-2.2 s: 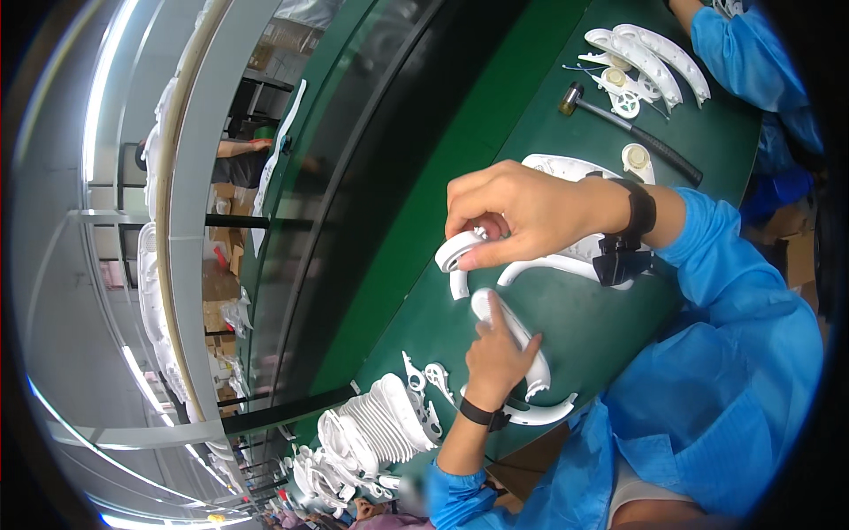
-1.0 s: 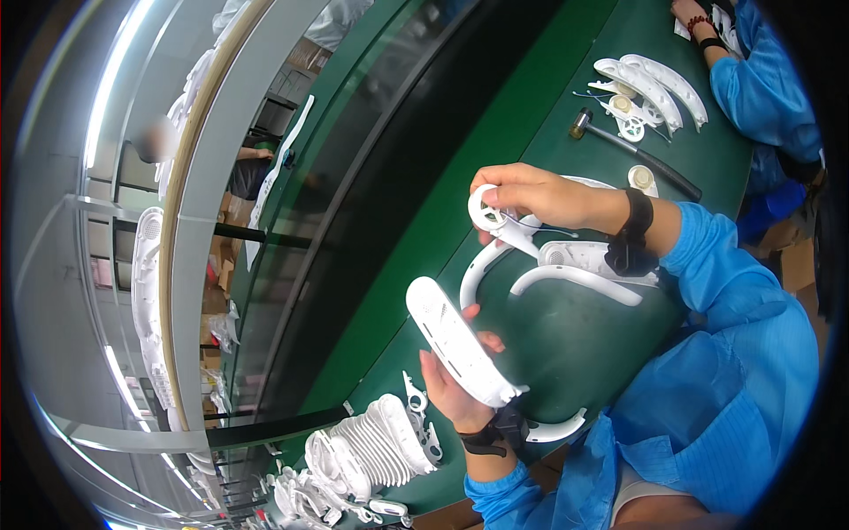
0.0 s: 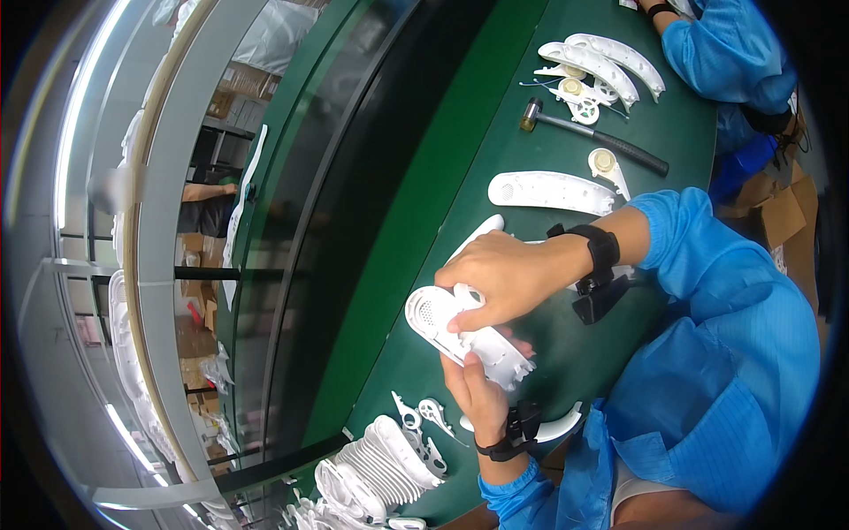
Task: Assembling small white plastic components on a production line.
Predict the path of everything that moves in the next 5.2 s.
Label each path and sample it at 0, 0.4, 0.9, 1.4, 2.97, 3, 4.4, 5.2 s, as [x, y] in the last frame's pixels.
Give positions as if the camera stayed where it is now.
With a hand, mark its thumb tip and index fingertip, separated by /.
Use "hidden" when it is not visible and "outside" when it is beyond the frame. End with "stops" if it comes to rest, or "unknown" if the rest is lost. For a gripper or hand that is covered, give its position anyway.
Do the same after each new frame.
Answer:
curved white plastic shell: [467, 338] [442, 348] [445, 335] [454, 334] [485, 334] [485, 334] [465, 352] [422, 358]
white speaker bracket with wire: [467, 298] [444, 283] [465, 308] [444, 311] [468, 315] [468, 315] hidden hidden
white speaker bracket with wire: [584, 109] [584, 109] [584, 109] [584, 109] [584, 109] [584, 109] [584, 109] [561, 95]
left hand: [471, 350]/[466, 318] [449, 361]/[437, 329] [454, 351]/[430, 316] [465, 360]/[451, 313] [475, 342]/[486, 325] [475, 342]/[486, 325] [460, 356]/[451, 333] [417, 361]/[410, 335]
right hand: [459, 331]/[463, 298] [449, 294]/[432, 266] [471, 312]/[456, 299] [447, 299]/[450, 287] [448, 315]/[464, 313] [448, 315]/[464, 312] [481, 324]/[465, 331] [577, 114]/[555, 103]

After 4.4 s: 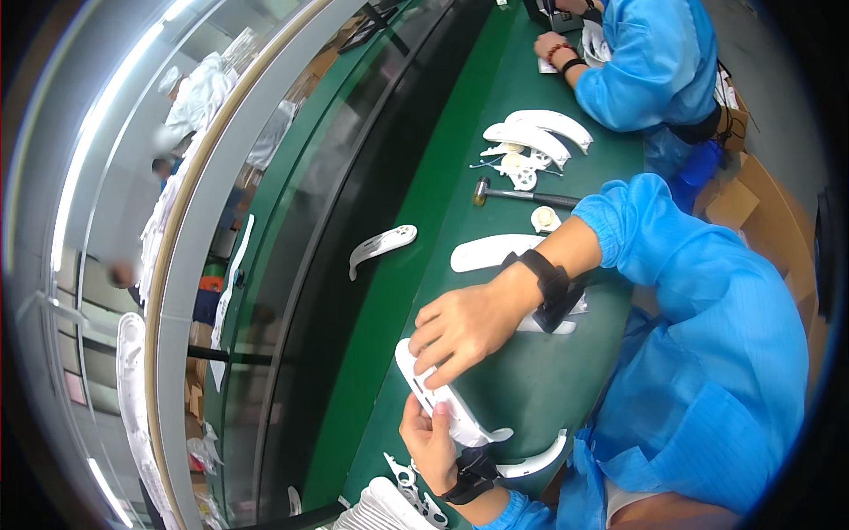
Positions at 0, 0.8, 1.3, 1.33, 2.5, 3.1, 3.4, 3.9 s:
curved white plastic shell: [440, 395] [388, 413] [391, 401] [392, 401] [411, 374] [416, 374] [418, 373] [422, 379]
white speaker bracket with wire: [521, 175] [500, 173] [416, 343] [421, 352] [419, 367] [419, 365] [422, 365] [432, 364]
left hand: [438, 401]/[429, 385] [399, 408]/[392, 389] [421, 402]/[406, 377] [420, 403]/[408, 376] [432, 389]/[436, 376] [429, 391]/[438, 377] [434, 391]/[443, 377] [444, 391]/[445, 374]
right hand: [450, 366]/[436, 371] [516, 187]/[497, 181] [441, 329]/[436, 327] [443, 340]/[430, 338] [441, 370]/[415, 359] [435, 368]/[424, 356] [436, 371]/[426, 360] [426, 371]/[431, 366]

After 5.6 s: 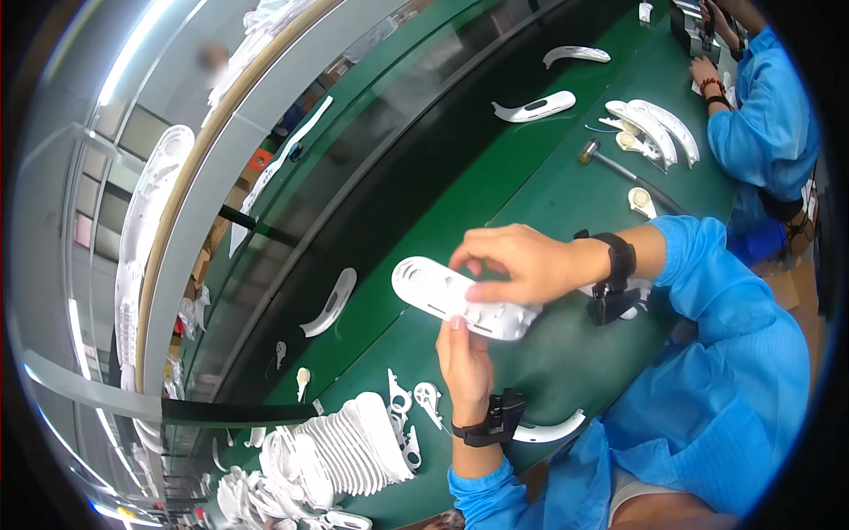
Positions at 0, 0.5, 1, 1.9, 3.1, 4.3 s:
curved white plastic shell: [460, 299] [479, 307] [482, 307] [483, 303] [484, 301] [495, 307]
white speaker bracket with wire: [642, 203] [642, 203] [642, 203] [645, 213] [480, 267] [485, 284]
left hand: [450, 317]/[463, 291] [478, 322]/[485, 295] [476, 323]/[482, 295] [462, 324]/[455, 297] [470, 322]/[472, 293] [471, 317]/[490, 316]
right hand: [470, 301]/[461, 267] [460, 292]/[447, 276] [471, 305]/[455, 282] [633, 211]/[633, 194] [486, 253]/[482, 252] [480, 291]/[477, 287]

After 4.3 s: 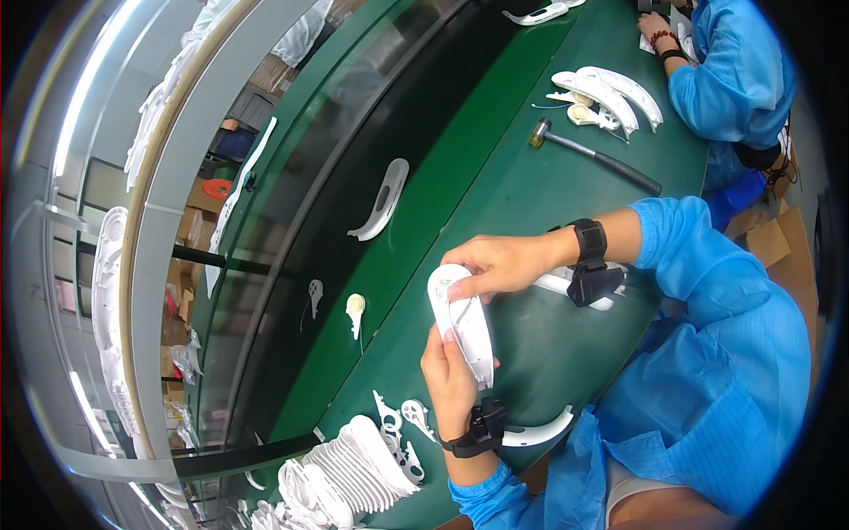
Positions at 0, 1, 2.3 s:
curved white plastic shell: [463, 326] [490, 322] [349, 282]
white speaker bracket with wire: [454, 294] [487, 293] hidden
left hand: [446, 326]/[467, 321] [473, 328]/[478, 314] [359, 349]/[376, 315]
right hand: [451, 302]/[448, 294] [467, 288]/[472, 294] [384, 248]/[379, 248]

